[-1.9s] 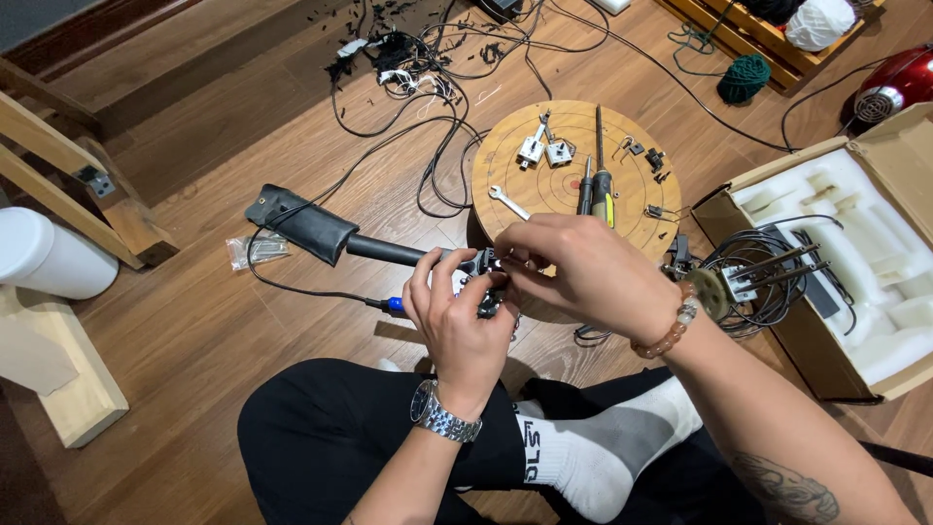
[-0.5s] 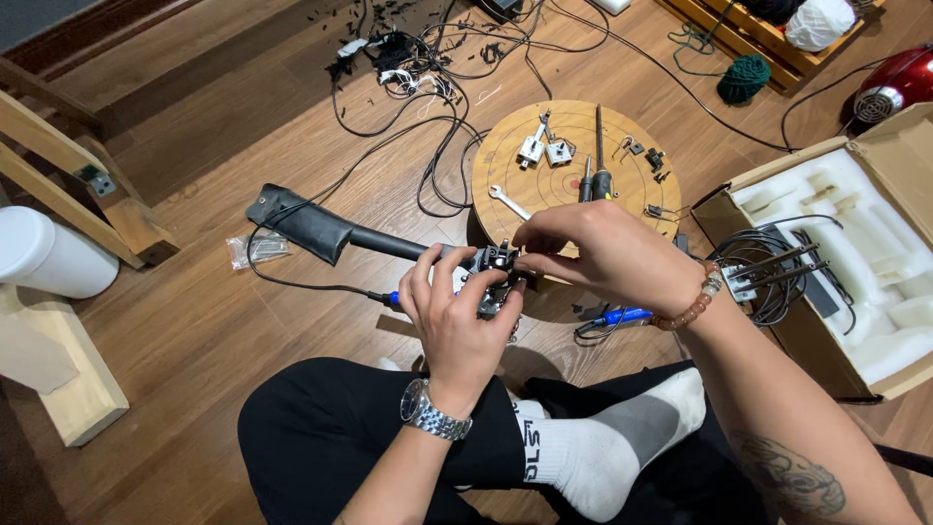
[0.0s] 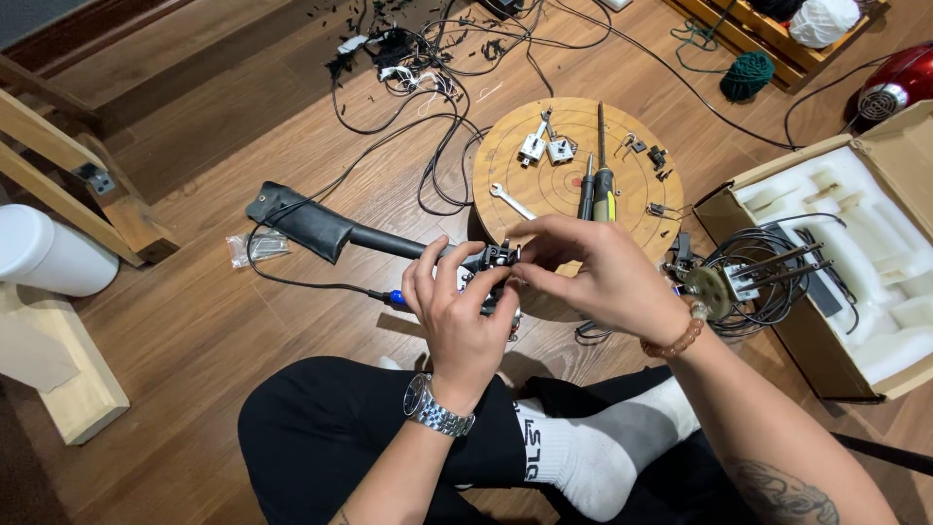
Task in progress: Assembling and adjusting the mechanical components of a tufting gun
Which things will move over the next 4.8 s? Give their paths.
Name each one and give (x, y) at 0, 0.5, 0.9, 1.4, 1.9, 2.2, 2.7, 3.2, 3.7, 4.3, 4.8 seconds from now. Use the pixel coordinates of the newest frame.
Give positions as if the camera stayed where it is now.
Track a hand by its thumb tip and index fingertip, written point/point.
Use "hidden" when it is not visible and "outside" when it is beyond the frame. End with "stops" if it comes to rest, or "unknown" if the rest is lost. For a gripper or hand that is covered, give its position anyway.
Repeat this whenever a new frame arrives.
left hand: (512, 282)/(505, 276) (526, 300)/(483, 238) (522, 291)/(496, 236) (516, 293)/(498, 237) (506, 296)/(497, 237) (505, 293)/(497, 241) (503, 293)/(496, 244) (504, 292)/(497, 247) (507, 292)/(493, 250) (503, 293)/(491, 253) (504, 292)/(481, 257)
right hand: (522, 275)/(504, 235) (544, 282)/(533, 266) (535, 282)/(521, 277) (540, 281)/(528, 279) (542, 276)/(535, 281) (545, 276)/(532, 280) (547, 273)/(531, 274) (530, 271)/(519, 268) (520, 277)/(536, 271) (516, 283)/(535, 283) (514, 272)/(520, 263)

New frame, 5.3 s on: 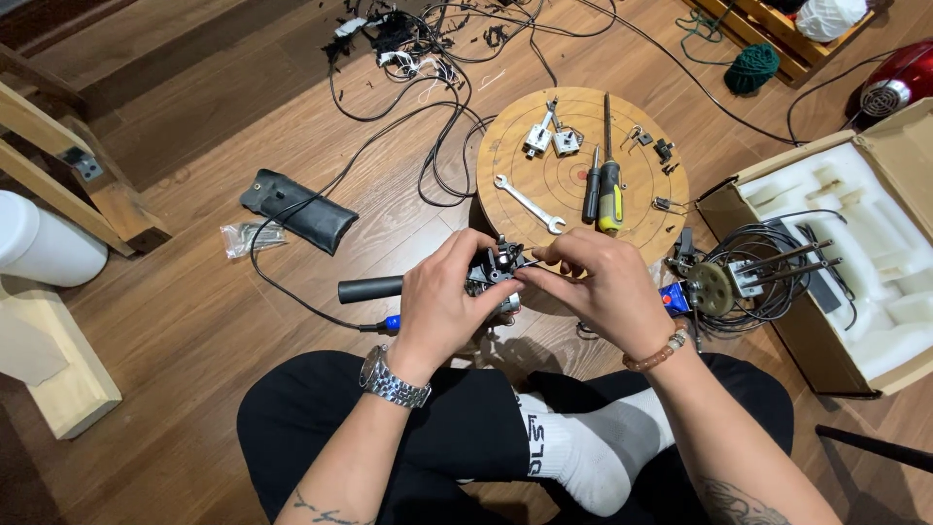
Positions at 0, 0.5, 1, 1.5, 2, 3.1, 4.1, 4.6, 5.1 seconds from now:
left hand: (516, 288)/(495, 256) (517, 289)/(492, 256) (519, 290)/(492, 258) (521, 288)/(489, 236) (515, 292)/(491, 239) (495, 292)/(485, 248) (500, 287)/(486, 246) (498, 285)/(489, 248) (492, 286)/(489, 245)
right hand: (525, 272)/(542, 262) (525, 276)/(544, 267) (526, 268)/(522, 259) (554, 264)/(531, 253) (669, 233)/(679, 220) (509, 286)/(501, 273) (556, 303)/(520, 268) (527, 280)/(515, 264) (511, 272)/(504, 261)

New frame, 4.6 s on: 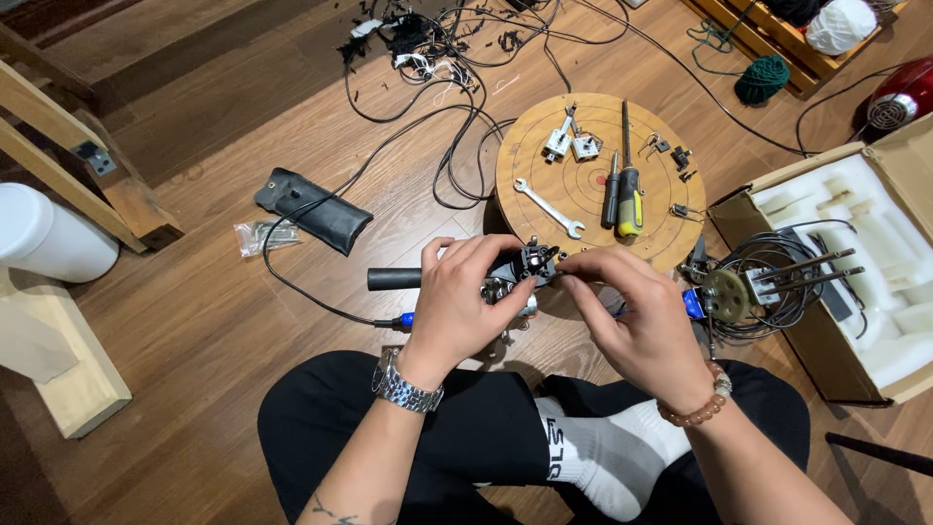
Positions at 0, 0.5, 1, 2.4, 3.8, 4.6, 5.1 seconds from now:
left hand: (533, 286)/(524, 248) (527, 287)/(524, 245) (525, 291)/(523, 245) (526, 275)/(532, 260) (536, 265)/(534, 263) (529, 276)/(528, 257) (525, 272)/(535, 263)
right hand: (566, 281)/(554, 265) (551, 273)/(544, 261) (554, 270)/(541, 262) (537, 277)/(532, 265) (577, 223)/(566, 213) (535, 270)/(523, 252) (546, 291)/(521, 260)

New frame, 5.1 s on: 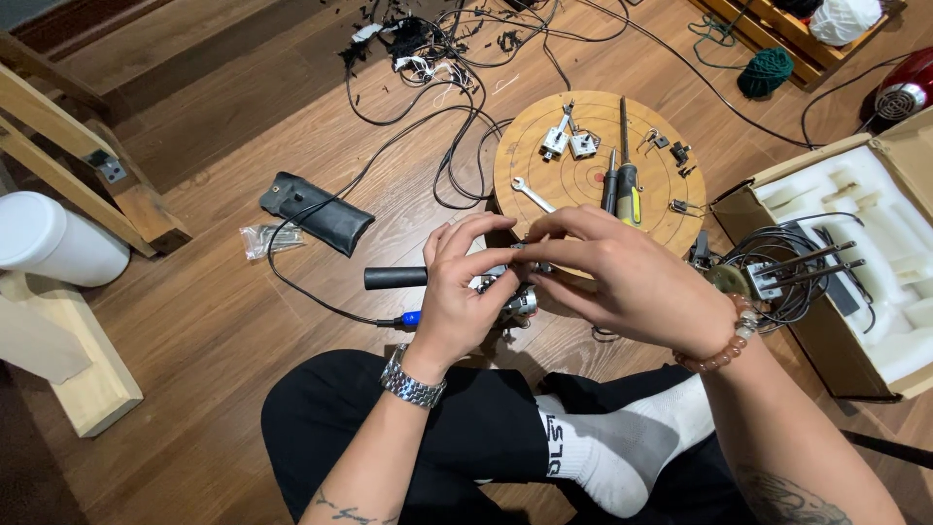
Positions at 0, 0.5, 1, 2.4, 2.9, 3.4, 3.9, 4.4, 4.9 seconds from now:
left hand: (517, 270)/(527, 261) (519, 277)/(528, 259) (524, 268)/(529, 265) (520, 271)/(532, 258) (525, 271)/(523, 263) (521, 272)/(524, 257) (525, 268)/(529, 257) (524, 257)/(520, 226) (514, 280)/(518, 239)
right hand: (535, 287)/(511, 258) (529, 276)/(518, 256) (536, 283)/(513, 263) (536, 271)/(517, 263) (532, 265)/(510, 255) (537, 260)/(518, 265) (531, 260)/(515, 255) (553, 224)/(540, 206) (559, 281)/(549, 275)

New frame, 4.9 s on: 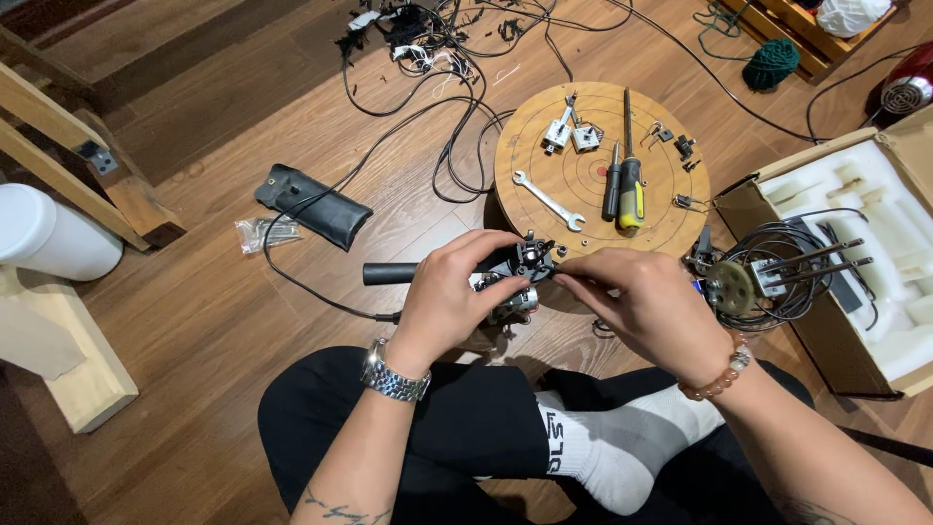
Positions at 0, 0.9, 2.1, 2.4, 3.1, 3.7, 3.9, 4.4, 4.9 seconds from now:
left hand: (518, 279)/(522, 237) (521, 288)/(523, 244) (528, 288)/(522, 245) (524, 285)/(520, 246) (525, 286)/(522, 246) (525, 286)/(521, 248) (524, 288)/(521, 252) stops
right hand: (565, 281)/(554, 274) (569, 283)/(572, 293) (548, 273)/(560, 279) (541, 280)/(558, 293) (537, 281)/(555, 299) (544, 280)/(555, 288) (546, 280)/(556, 288) (542, 281)/(561, 291) (537, 278)/(561, 297)

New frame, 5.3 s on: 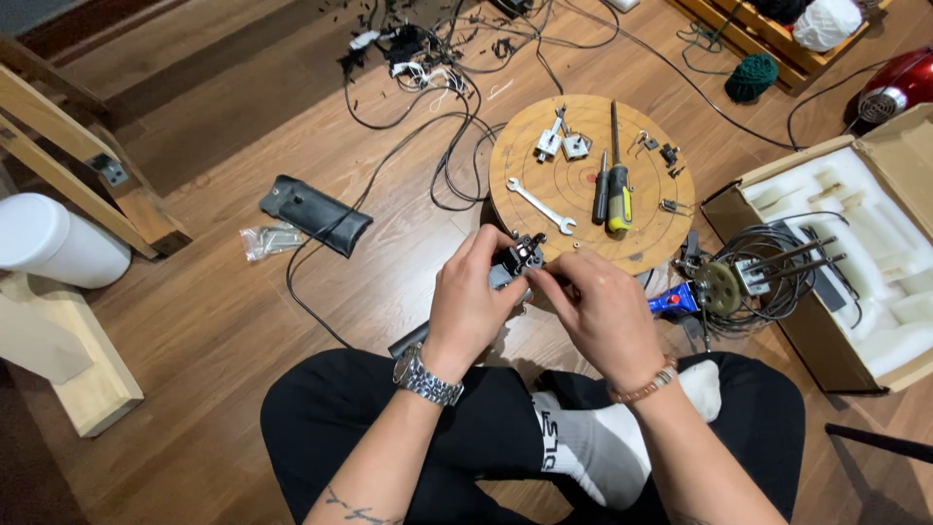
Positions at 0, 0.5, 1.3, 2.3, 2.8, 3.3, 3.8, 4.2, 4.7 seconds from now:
small hex key: hidden hidden (660, 217) (642, 236) stops
U-shaped wire spring clip: (681, 210) (681, 210) (681, 210) (680, 206) (679, 202) (705, 186) (708, 192) (698, 201) (687, 212)
left hand: (525, 280)/(511, 249) (528, 281)/(505, 235) (525, 269)/(511, 227) (520, 272)/(515, 231) (523, 279)/(510, 230) (518, 274)/(510, 238) stops
right hand: (538, 276)/(549, 282) (552, 275)/(542, 272) (659, 237)/(660, 228) (673, 212)/(676, 192) (669, 205)/(673, 195) (713, 176)/(703, 179) (719, 181)/(708, 177) (723, 181)/(721, 194) (667, 212)/(671, 199)

